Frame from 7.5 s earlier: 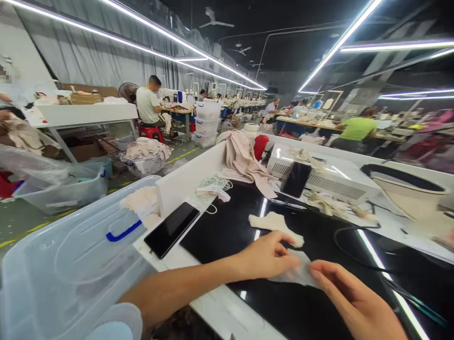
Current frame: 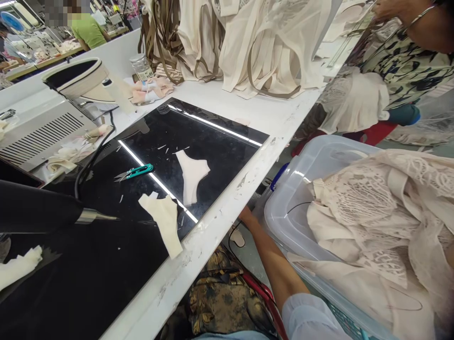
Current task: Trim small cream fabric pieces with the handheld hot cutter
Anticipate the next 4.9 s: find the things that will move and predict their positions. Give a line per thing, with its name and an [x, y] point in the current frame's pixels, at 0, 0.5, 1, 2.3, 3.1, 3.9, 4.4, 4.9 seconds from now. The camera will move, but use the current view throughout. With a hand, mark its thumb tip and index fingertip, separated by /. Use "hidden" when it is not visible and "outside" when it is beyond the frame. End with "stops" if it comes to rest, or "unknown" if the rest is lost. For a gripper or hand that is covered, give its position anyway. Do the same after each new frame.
small sheer cream fabric piece: hidden hidden hidden [166, 221] [158, 218] [131, 305] outside outside

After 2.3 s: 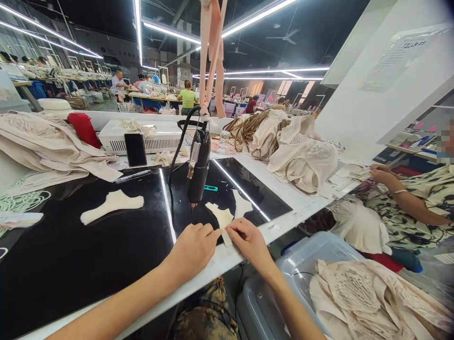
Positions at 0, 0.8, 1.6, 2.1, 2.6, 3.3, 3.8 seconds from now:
small sheer cream fabric piece: [223, 220] [222, 215] [219, 243] [188, 264] [162, 275] [165, 240] [168, 238]
left hand: [213, 242]/[219, 236] [215, 244]/[222, 234] [214, 227]/[219, 235] [180, 245]/[178, 249] [168, 248]/[164, 251] [158, 243]/[161, 248] [158, 242]/[163, 244]
right hand: [229, 228]/[225, 233] [233, 197]/[232, 203] [239, 225]/[228, 241] [203, 251]/[202, 254] [190, 254]/[183, 258] [182, 244]/[176, 247] [240, 214]/[243, 214]

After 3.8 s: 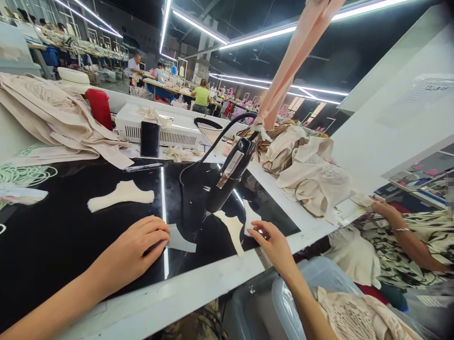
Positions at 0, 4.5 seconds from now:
small sheer white fabric piece: [251, 221] outside
left hand: [166, 244]/[170, 245] outside

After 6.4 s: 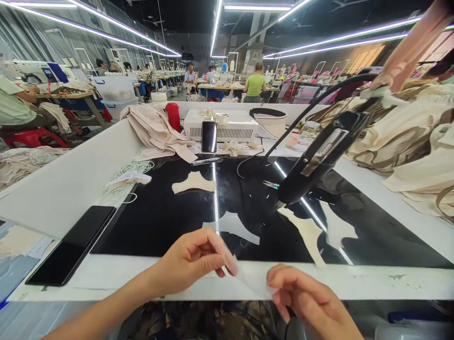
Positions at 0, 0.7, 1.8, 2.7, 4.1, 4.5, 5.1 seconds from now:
black handheld hot cutter: [321, 159] [321, 159] [321, 159] [321, 159] [321, 159] [322, 153] [275, 158]
small sheer cream fabric piece: [231, 226] [231, 226] [231, 228] [233, 223] [240, 233] stops
small sheer white fabric piece: [250, 280] [240, 261] [231, 227] [233, 222] [240, 231] stops
left hand: [227, 256]/[227, 264] [236, 236]/[233, 233] [226, 220]/[220, 225] [229, 225]/[230, 231] [240, 236]/[241, 232] [241, 236]/[238, 234] [243, 237]/[238, 236]

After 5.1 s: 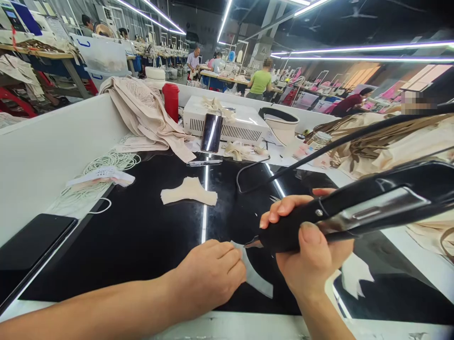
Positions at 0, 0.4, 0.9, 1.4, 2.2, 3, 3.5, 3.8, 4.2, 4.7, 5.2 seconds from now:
black handheld hot cutter: [358, 210] [355, 210] [347, 206] [328, 199] outside outside [433, 251] [346, 231] [299, 214] [295, 227] [347, 237]
small sheer cream fabric piece: [244, 265] [244, 264] [243, 264] [244, 264] [244, 264] [243, 264] [234, 260] [225, 259] [217, 261] [217, 263] [236, 272]
small sheer white fabric piece: [244, 265] [244, 264] [243, 264] [244, 264] [244, 264] [243, 264] [234, 260] [225, 259] [217, 261] [217, 263] [236, 272]
left hand: [246, 274]/[239, 268] [245, 271]/[240, 270] [245, 274]/[239, 271] [246, 273]/[239, 269] [244, 280]/[246, 269] [245, 281]/[246, 269] [220, 267]/[227, 246] [201, 267]/[205, 254] [196, 255]/[207, 249] [192, 249]/[206, 250] [196, 271]/[208, 282]
right hand: [298, 217]/[315, 193] [293, 214]/[312, 194] [292, 214]/[306, 192] [279, 207]/[295, 188] [388, 284]/[394, 242] [396, 307]/[395, 255] [336, 266]/[361, 233] [269, 243]/[300, 211] [238, 225]/[263, 200] [238, 234]/[261, 206] [292, 234]/[319, 207]

